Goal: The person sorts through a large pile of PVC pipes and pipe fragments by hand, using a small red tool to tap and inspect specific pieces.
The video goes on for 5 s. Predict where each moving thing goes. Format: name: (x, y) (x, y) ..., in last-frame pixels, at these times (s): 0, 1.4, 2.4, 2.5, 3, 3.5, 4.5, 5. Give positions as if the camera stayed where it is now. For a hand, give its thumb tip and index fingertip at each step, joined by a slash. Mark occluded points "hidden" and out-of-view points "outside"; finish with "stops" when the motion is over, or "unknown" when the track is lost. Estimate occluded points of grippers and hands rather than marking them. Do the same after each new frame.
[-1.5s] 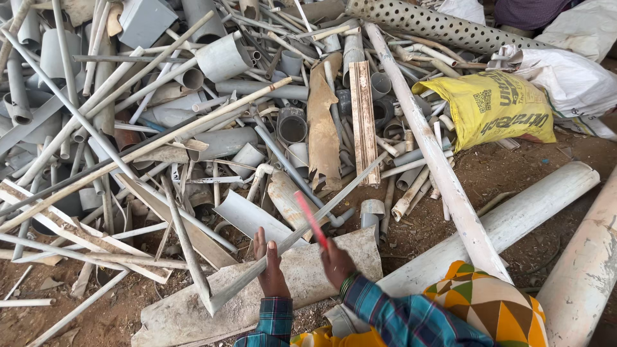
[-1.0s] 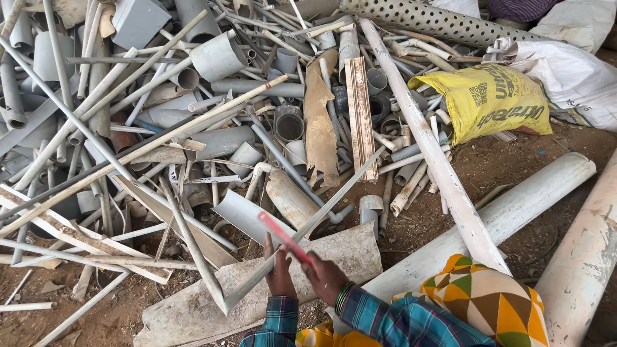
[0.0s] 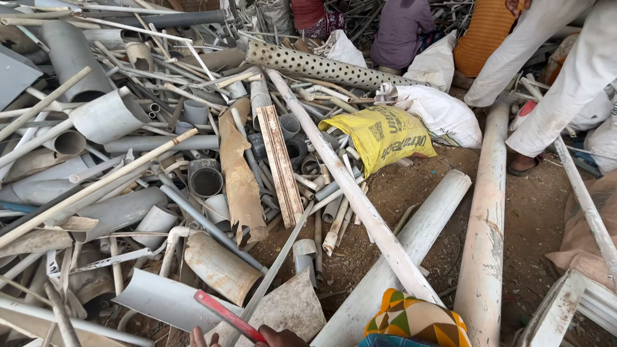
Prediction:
red flat blade tool: (233, 319) outside (213, 336) (223, 302) (227, 284) (226, 282) (211, 295) (213, 283)
long bent grey PVC pipe: (258, 295) (246, 316) (223, 344) outside outside outside outside outside
left hand: (216, 311)/(205, 303) (189, 346)/(172, 338) outside/(168, 340) outside/(167, 344) outside/(161, 346) outside/(177, 340) outside outside
right hand: (257, 338)/(263, 333) outside outside (244, 319)/(245, 324) (242, 305)/(244, 312) (242, 306)/(241, 313) (234, 320)/(240, 317) (236, 307)/(240, 308)

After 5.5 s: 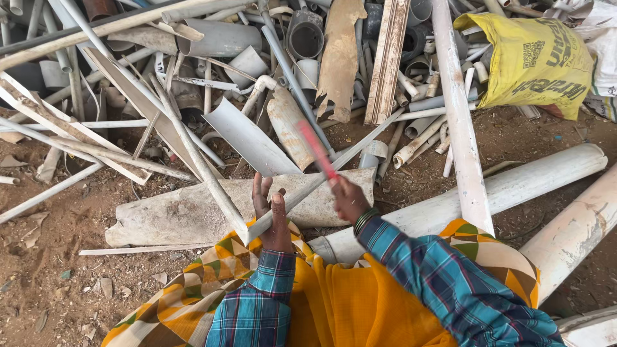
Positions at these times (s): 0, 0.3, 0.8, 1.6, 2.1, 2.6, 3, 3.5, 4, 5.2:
red flat blade tool: (319, 154) (294, 176) (278, 199) (328, 161) (333, 154) (336, 154) (316, 162) (332, 155) (339, 159) (304, 167)
long bent grey PVC pipe: (291, 202) (284, 203) (269, 210) (283, 203) (283, 204) (284, 203) (282, 203) (272, 201) (267, 202) (243, 211)
left hand: (277, 194)/(257, 175) (267, 196)/(246, 176) (246, 202)/(247, 191) (257, 208)/(246, 192) (257, 208)/(242, 195) (256, 208)/(244, 195) (251, 208)/(250, 194) (234, 207)/(247, 188) (235, 206)/(237, 181) (236, 196)/(233, 178)
right hand: (332, 183)/(329, 184) (317, 205)/(314, 211) (307, 215)/(309, 216) (339, 177)/(344, 177) (340, 169)/(344, 167) (340, 169)/(344, 168) (327, 183)/(330, 187) (335, 178)/(339, 181) (337, 181)/(336, 185) (309, 198)/(306, 204)

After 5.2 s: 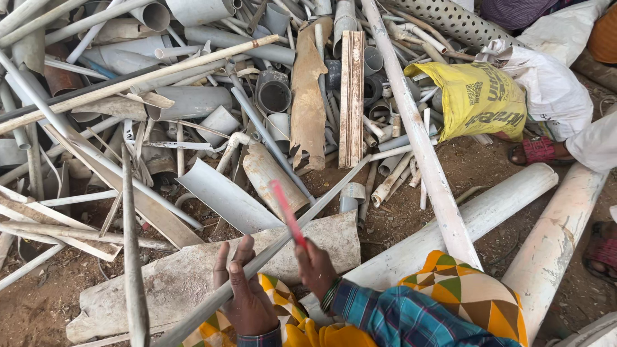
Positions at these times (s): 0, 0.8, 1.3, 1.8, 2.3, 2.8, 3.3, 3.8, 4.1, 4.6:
red flat blade tool: (290, 218) (330, 207) (324, 210) (306, 217) (308, 211) (320, 209) (311, 212) (318, 210) (252, 251) (249, 255)
long bent grey PVC pipe: (238, 279) (224, 284) (221, 286) (215, 287) (211, 286) (214, 286) (214, 290) stops
left hand: (231, 264)/(223, 244) (244, 262)/(233, 243) (240, 263)/(227, 242) (232, 263)/(214, 243) (228, 265)/(209, 243) (229, 266)/(212, 245) (224, 269)/(220, 243) stops
right hand: (299, 249)/(296, 255) (324, 226)/(320, 230) (320, 230)/(316, 234) (302, 243)/(299, 250) (304, 237)/(301, 245) (315, 230)/(311, 233) (309, 236)/(305, 240) (316, 228)/(314, 231) (275, 276)/(275, 275) (273, 286)/(272, 281)

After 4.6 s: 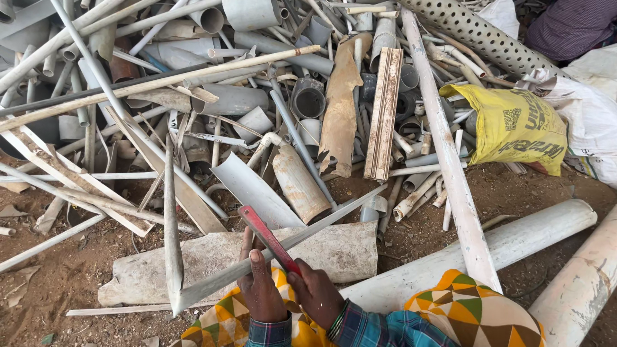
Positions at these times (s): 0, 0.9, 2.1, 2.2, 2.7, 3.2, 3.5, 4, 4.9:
red flat blade tool: (272, 243) (306, 219) (278, 226) (314, 216) (312, 217) (322, 222) (274, 246) (347, 243) (356, 217)
long bent grey PVC pipe: (239, 269) (240, 275) (249, 265) (249, 264) (252, 268) (254, 264) (255, 263) (258, 266) (274, 265)
left hand: (251, 251)/(247, 231) (209, 267)/(205, 235) (221, 258)/(195, 237) (224, 260)/(198, 239) (227, 259)/(204, 236) (225, 263)/(219, 230) (229, 262)/(234, 227) (232, 263)/(229, 230) (209, 291)/(227, 228)
right hand: (291, 275)/(290, 271) (312, 247)/(309, 257) (301, 260)/(298, 256) (325, 238)/(324, 236) (320, 242)/(317, 242) (315, 250)/(313, 251) (287, 278)/(285, 277) (338, 254)/(333, 259) (352, 219)/(350, 222)

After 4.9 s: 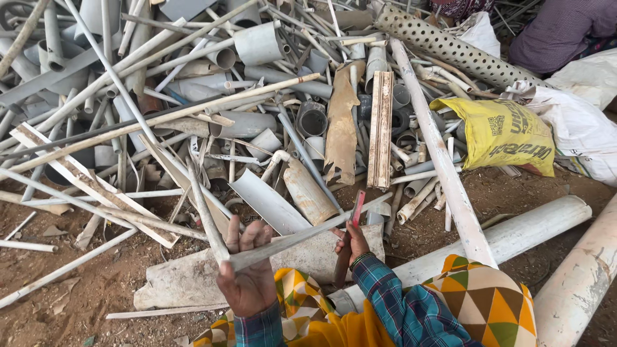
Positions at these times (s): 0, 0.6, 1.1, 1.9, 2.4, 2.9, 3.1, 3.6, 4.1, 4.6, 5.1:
red flat blade tool: (354, 220) (364, 217) (370, 217) (381, 211) (333, 206) (317, 204) (287, 219) (289, 226) (295, 231) (288, 230) (322, 213)
long bent grey PVC pipe: (276, 247) (316, 279) (295, 293) (271, 271) (267, 228) (263, 236) (261, 237) (266, 242) (272, 242) (269, 240) (259, 240)
left hand: (224, 265)/(236, 220) (289, 331)/(289, 298) (236, 325)/(226, 257) (187, 326)/(189, 298) (233, 227)/(233, 219) (225, 240)/(228, 231) (223, 241)/(226, 232) (237, 237)/(242, 232) (238, 240)/(242, 233) (237, 239)/(243, 232) (228, 235)/(235, 230)
right hand: (350, 222)/(348, 225) (360, 220)/(353, 218) (365, 221)/(357, 215) (371, 211)/(371, 217) (336, 226)/(332, 228) (320, 229)/(319, 228) (305, 246)/(305, 243) (307, 247)/(309, 247) (317, 253)/(318, 255) (309, 251)/(312, 251) (329, 238)/(330, 238)

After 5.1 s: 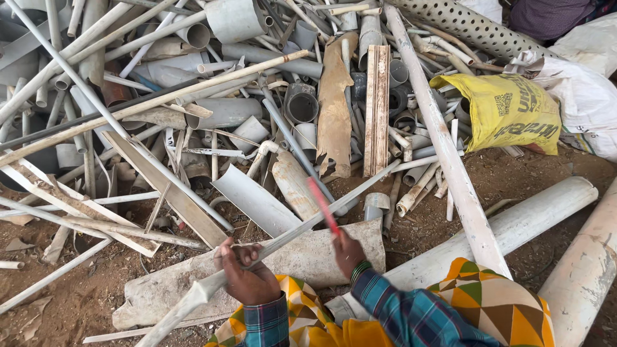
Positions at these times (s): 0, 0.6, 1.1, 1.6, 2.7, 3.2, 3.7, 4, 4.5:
red flat blade tool: (325, 209) (351, 199) (352, 196) (327, 200) (347, 191) (357, 196) (330, 205) (331, 203) (308, 242)
right hand: (334, 236)/(335, 236) (348, 218)/(348, 224) (356, 213)/(353, 219) (335, 215)/(342, 224) (347, 209)/(349, 219) (354, 215)/(351, 225) (334, 223)/(335, 232) (335, 223)/(335, 230) (318, 247)/(325, 248)

